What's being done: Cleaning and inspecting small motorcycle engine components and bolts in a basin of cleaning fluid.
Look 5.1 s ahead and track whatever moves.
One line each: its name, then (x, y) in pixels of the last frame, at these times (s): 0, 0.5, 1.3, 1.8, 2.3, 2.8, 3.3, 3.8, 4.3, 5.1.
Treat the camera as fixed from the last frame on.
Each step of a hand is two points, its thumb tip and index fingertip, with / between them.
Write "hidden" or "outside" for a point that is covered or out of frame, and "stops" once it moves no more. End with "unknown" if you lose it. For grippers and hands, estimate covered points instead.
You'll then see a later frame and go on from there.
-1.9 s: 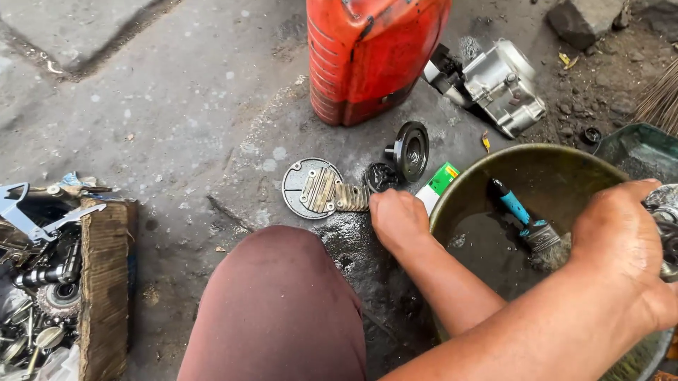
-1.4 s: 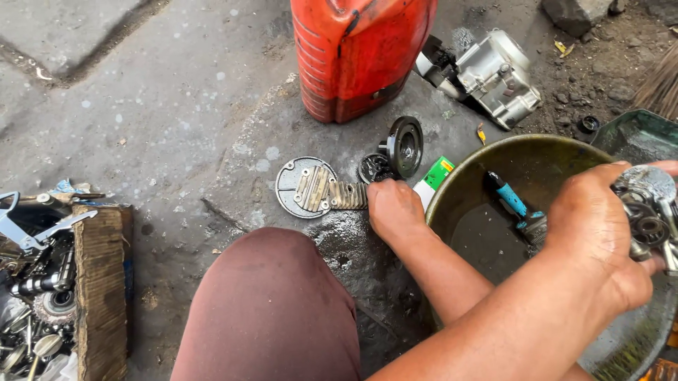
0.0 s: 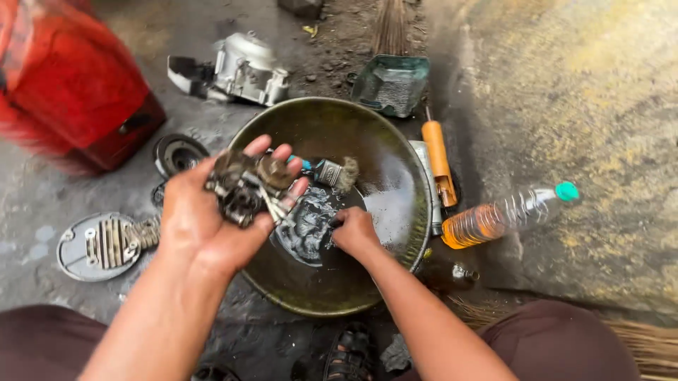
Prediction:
handful of small engine parts and bolts: (252, 186) (268, 184) (269, 180) (277, 187) (284, 189) (288, 191) (292, 195) (281, 187) (287, 176) (282, 171)
small dark metal engine part: (335, 221) (339, 219) (339, 225) (348, 229) (344, 231) (339, 214) (312, 177) hidden hidden hidden
left hand: (224, 157)/(267, 141) (244, 160)/(277, 148) (243, 152)/(276, 142) (253, 160)/(283, 148) (256, 160)/(289, 153) (260, 160)/(294, 155) (268, 166)/(298, 164) (253, 160)/(284, 156) (259, 152)/(284, 150) (257, 149)/(286, 135)
right hand: (340, 230)/(339, 216) (341, 227)/(341, 214) (340, 221)/(339, 214) (349, 233)/(351, 220) (351, 240)/(347, 222) (347, 227)/(345, 221) (323, 181)/(313, 174) (380, 99)/(374, 90) (388, 236)/(390, 223) (447, 282)/(473, 249)

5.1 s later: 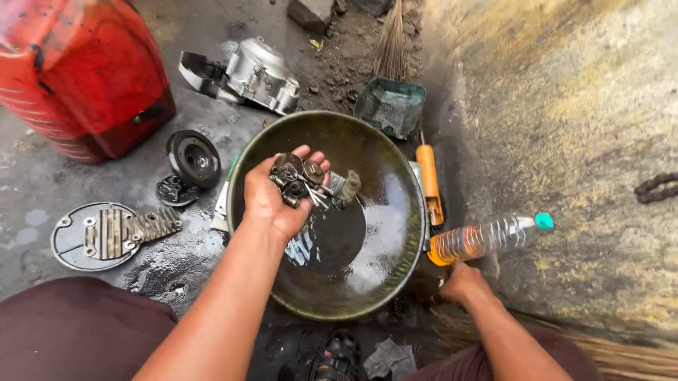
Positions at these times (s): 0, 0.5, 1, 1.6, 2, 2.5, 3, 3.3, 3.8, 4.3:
handful of small engine parts and bolts: (299, 179) (291, 182) (293, 192) (297, 212) (301, 211) (313, 223) (323, 231) (321, 228) stops
brown glass bottle: (429, 288) (490, 237) outside (398, 317) (393, 308) (405, 303) (404, 305) (375, 308) (372, 309) (382, 304)
left hand: (278, 156)/(306, 146) (268, 156)/(298, 146) (279, 164)/(307, 158) (289, 184)/(320, 183) (295, 184)/(324, 185) (309, 193)/(338, 199) (318, 200)/(344, 205) (317, 200)/(342, 205) (312, 193)/(341, 194) (312, 197)/(341, 197)
right hand: (430, 297)/(455, 269) (499, 253)/(512, 236) (670, 219)/(667, 141) (359, 305)/(340, 263) (358, 295)/(347, 259) (362, 279)/(352, 248) (352, 284)/(347, 252) (341, 295)/(331, 258) (346, 297)/(337, 257) (344, 283)/(335, 241)

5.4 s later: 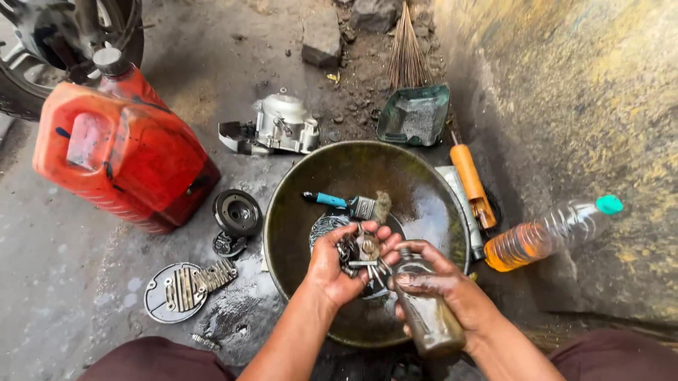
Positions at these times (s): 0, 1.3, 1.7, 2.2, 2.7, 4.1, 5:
handful of small engine parts and bolts: (360, 254) (355, 269) (353, 268) (342, 253) (355, 254) (337, 242) (330, 238)
brown glass bottle: (426, 305) (418, 344) (417, 342) (409, 343) (393, 354) (476, 249) (489, 292)
left hand: (352, 226)/(372, 225) (356, 240)/(374, 245) (356, 238)/(374, 244) (337, 226)/(353, 227) (345, 226)/(362, 224) (327, 217)/(344, 217) (316, 215)/(332, 213)
right hand: (403, 284)/(397, 254) (388, 328)/(374, 291) (382, 332)/(372, 291) (380, 326)/(371, 290) (383, 335)/(376, 297) (442, 242)/(498, 205) (501, 294)/(512, 277)

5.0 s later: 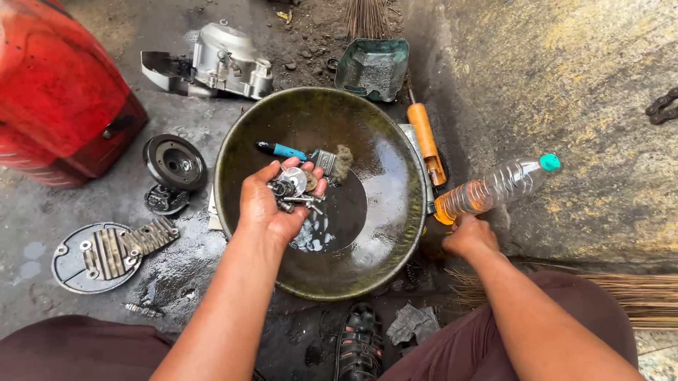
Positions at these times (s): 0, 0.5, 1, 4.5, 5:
handful of small engine parts and bolts: (293, 188) (293, 198) (225, 300) outside hidden
left hand: (277, 163)/(296, 161) (270, 181)/(287, 179) (186, 255)/(222, 230) outside outside
right hand: (449, 243)/(458, 227) (292, 245)/(303, 219) (268, 279)/(284, 243) unknown

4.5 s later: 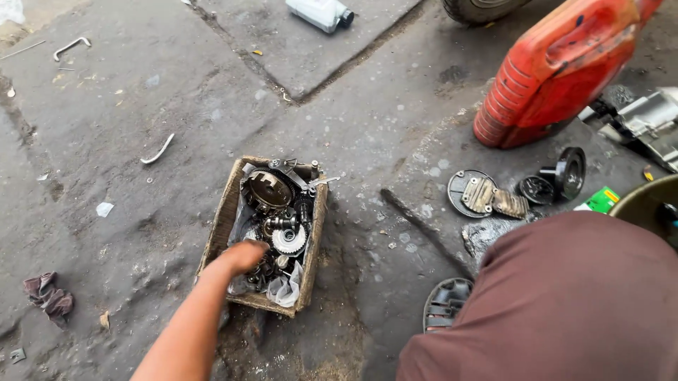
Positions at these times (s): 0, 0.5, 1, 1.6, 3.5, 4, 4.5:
round black metal rotor: (569, 173) (569, 173) (569, 173) (569, 173) hidden hidden outside
left hand: (264, 246)/(261, 247) (384, 141)/(380, 140) outside (555, 160)/(533, 160) unknown

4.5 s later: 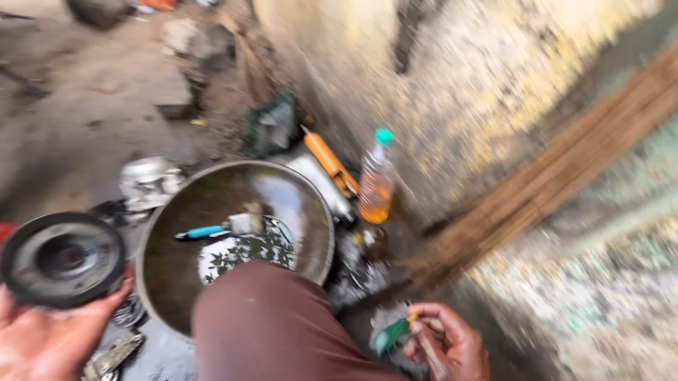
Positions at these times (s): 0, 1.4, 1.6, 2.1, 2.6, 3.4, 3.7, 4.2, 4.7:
round black metal rotor: (64, 259) (79, 232) (90, 228) (59, 241) (43, 250) (35, 245) (35, 241) (18, 241) (21, 249)
green-handled screwdriver: (408, 323) (91, 131) (103, 134) (108, 143) (95, 153) (99, 148) (96, 150) (65, 136) (68, 160)
left hand: (8, 269)/(49, 234) (39, 240)/(61, 224) (52, 235)/(71, 221) (11, 242)/(38, 227) (3, 255)/(7, 238) outside outside/(3, 234) outside outside
right hand: (413, 327)/(410, 315) (67, 168)/(70, 156) (72, 184)/(74, 179) (65, 196)/(69, 195) (55, 204)/(59, 204) (57, 193)/(64, 192) (63, 190)/(72, 188) (32, 190)/(42, 188) (33, 202)/(45, 199)

